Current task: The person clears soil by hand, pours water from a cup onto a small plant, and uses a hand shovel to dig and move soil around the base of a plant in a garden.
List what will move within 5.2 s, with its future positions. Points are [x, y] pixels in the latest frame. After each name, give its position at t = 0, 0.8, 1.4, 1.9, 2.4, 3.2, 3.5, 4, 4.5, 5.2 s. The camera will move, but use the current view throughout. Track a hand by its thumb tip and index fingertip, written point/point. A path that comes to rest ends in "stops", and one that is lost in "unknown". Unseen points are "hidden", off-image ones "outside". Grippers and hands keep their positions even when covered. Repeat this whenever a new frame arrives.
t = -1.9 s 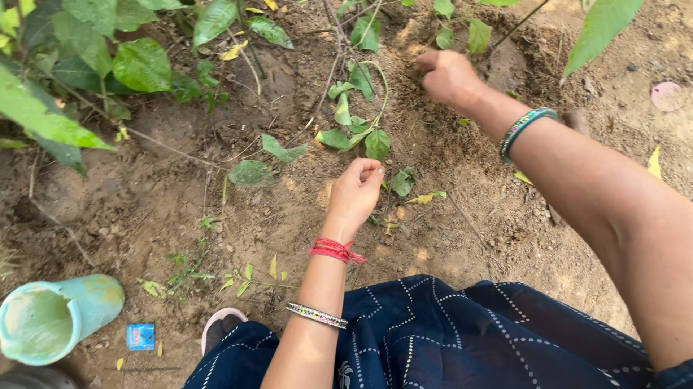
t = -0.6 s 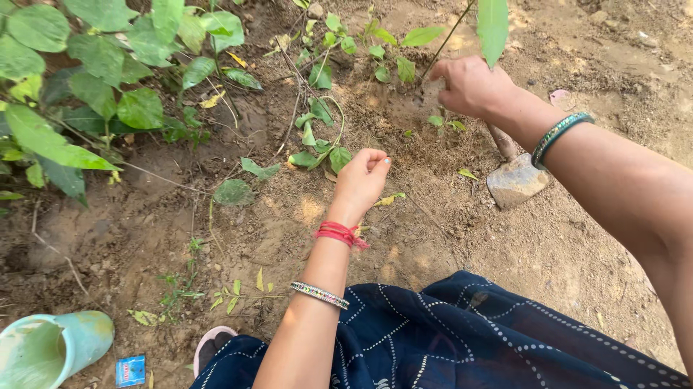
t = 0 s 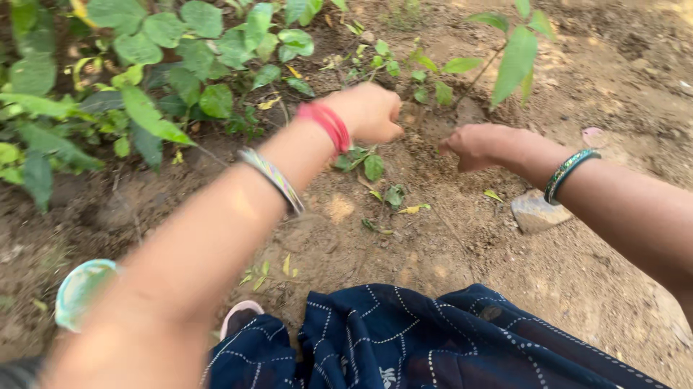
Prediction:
teal plastic mug: [84, 292] [84, 292] [102, 270] [107, 224] [364, 129] [442, 161] [451, 170] [445, 160] [452, 158] [450, 156]
left hand: [394, 132]/[384, 123] [104, 225]/[93, 220] [109, 269]/[96, 265] [88, 220]/[85, 210] [328, 141]/[338, 136] [433, 178]/[433, 179] [446, 154]/[459, 142] [425, 142]/[425, 135] [451, 145]/[437, 135] [444, 143]/[431, 133]
right hand: [461, 169]/[439, 152] [149, 213]/[127, 206] [145, 275]/[134, 272] [177, 225]/[171, 218] [406, 155]/[394, 145] [472, 171]/[472, 168] [481, 170]/[476, 165] [470, 165]/[452, 150] [442, 193]/[430, 172] [439, 184]/[436, 172]

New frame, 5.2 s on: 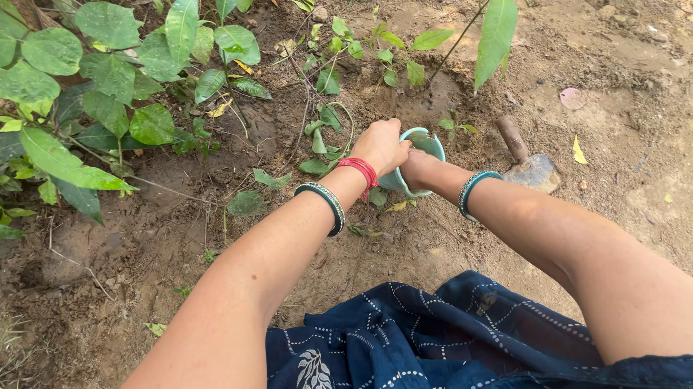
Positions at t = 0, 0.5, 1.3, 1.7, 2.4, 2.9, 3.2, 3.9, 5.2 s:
teal plastic mug: [418, 158] [417, 158] [394, 149] [416, 117] [451, 100] [477, 92] [474, 86] [456, 85] [453, 80]
left hand: [409, 144]/[394, 133] [408, 143]/[393, 132] [370, 132]/[371, 133] [384, 106]/[383, 111] [381, 89]/[371, 101] [357, 116]/[348, 119] [359, 110]/[353, 119] [349, 122]/[344, 129] [350, 130]/[343, 132]
right hand: [411, 180]/[406, 167] [412, 178]/[403, 165] [420, 150]/[396, 150] [465, 120]/[434, 111] [463, 123]/[479, 107] [473, 115]/[497, 87] [471, 109]/[495, 85] [456, 105]/[480, 85] [455, 104]/[478, 71]

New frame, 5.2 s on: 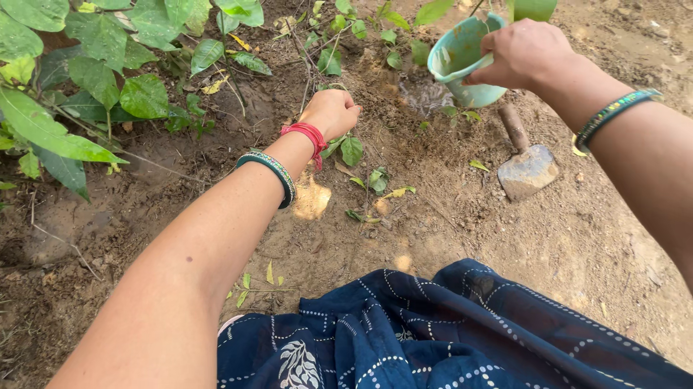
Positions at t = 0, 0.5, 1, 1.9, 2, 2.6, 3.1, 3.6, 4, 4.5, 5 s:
teal plastic mug: [466, 63] [528, 94] [514, 123] [503, 111] [504, 108] [502, 90] [473, 95] [465, 94] [464, 89] [493, 84] [509, 97]
left hand: [360, 111]/[352, 113] [362, 111]/[355, 112] [363, 111]/[356, 112] [352, 123]/[347, 122] [351, 124]/[347, 123] [349, 125]/[345, 124] [348, 126]/[342, 124] [343, 127]/[338, 127] [341, 128]/[338, 127] [339, 129]/[335, 127] [330, 124]/[326, 123]
right hand: [466, 87]/[491, 54] [519, 117]/[550, 92] [507, 143]/[526, 120] [499, 134]/[524, 111] [499, 134]/[525, 109] [495, 109]/[518, 75] [473, 122]/[494, 92] [470, 121]/[493, 90] [469, 116]/[494, 85] [488, 96]/[512, 66] [501, 110]/[525, 86]

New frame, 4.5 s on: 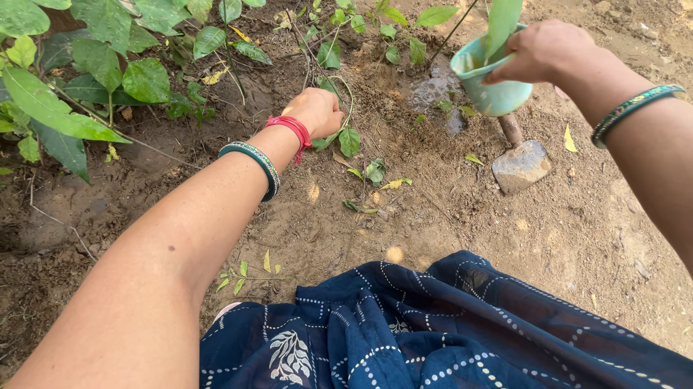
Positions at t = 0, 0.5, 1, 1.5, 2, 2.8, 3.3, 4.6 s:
teal plastic mug: [491, 76] [506, 88] [421, 92] [333, 96] [271, 104] [279, 64] [290, 63] [241, 54]
left hand: [341, 117]/[337, 116] [332, 112]/[328, 112] [301, 122]/[299, 119] [247, 141]/[238, 135] [252, 132]/[240, 99] [265, 96]/[259, 83] [228, 102]/[214, 79] [202, 110]/[188, 98]
right hand: [485, 86]/[509, 58] [499, 100]/[521, 78] [424, 114]/[442, 82] [343, 117]/[359, 92] [291, 131]/[303, 102] [291, 116]/[307, 27] [295, 105]/[313, 35] [266, 93]/[257, 13]

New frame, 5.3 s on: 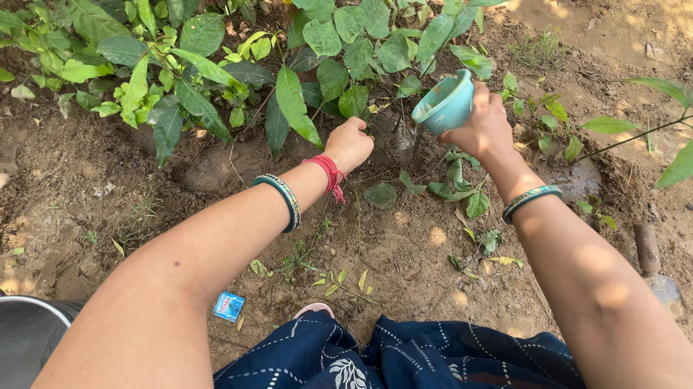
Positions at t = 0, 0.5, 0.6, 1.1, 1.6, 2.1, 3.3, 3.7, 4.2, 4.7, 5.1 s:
teal plastic mug: [445, 104] [427, 122] [405, 121] [358, 110] [347, 97] [334, 91] [330, 87] [380, 97] [430, 79] [513, 96] [547, 94]
left hand: [370, 140]/[362, 126] [352, 161]/[345, 149] [338, 172]/[335, 158] [302, 160]/[297, 149] [297, 157]/[293, 144] [292, 161]/[289, 147] [295, 163]/[289, 148] [342, 162]/[338, 157] [417, 131]/[391, 115] [511, 131]/[443, 72] [543, 127]/[504, 51]
right hand: [442, 143]/[479, 81] [432, 156]/[445, 97] [413, 157]/[430, 95] [364, 150]/[387, 82] [351, 133]/[373, 66] [342, 129]/[355, 57] [339, 120]/[356, 53] [389, 126]/[399, 70] [450, 106]/[430, 58] [543, 131]/[512, 69] [572, 133]/[544, 59]

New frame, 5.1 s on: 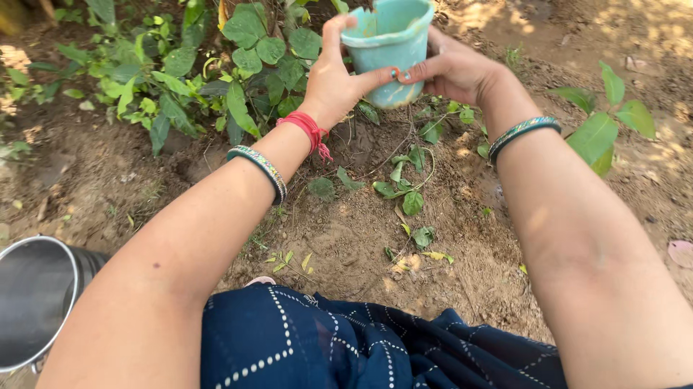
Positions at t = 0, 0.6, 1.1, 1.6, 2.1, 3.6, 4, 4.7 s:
teal plastic mug: [389, 51] [362, 69] [253, 68] [2, 170] [75, 232] [22, 129] [153, 42] [249, 9]
left hand: [390, 76]/[349, 19] [360, 85]/[325, 65] [242, 81]/[215, 80] [10, 176]/outside [74, 248]/[59, 235] [7, 141]/outside [146, 45]/[127, 47] outside
right hand: [404, 76]/[394, 29] [375, 78]/[363, 49] [264, 74]/[261, 44] [137, 118]/[147, 108] [111, 147]/[117, 135] [142, 89]/[148, 69] [165, 70]/[171, 12] [235, 38]/outside

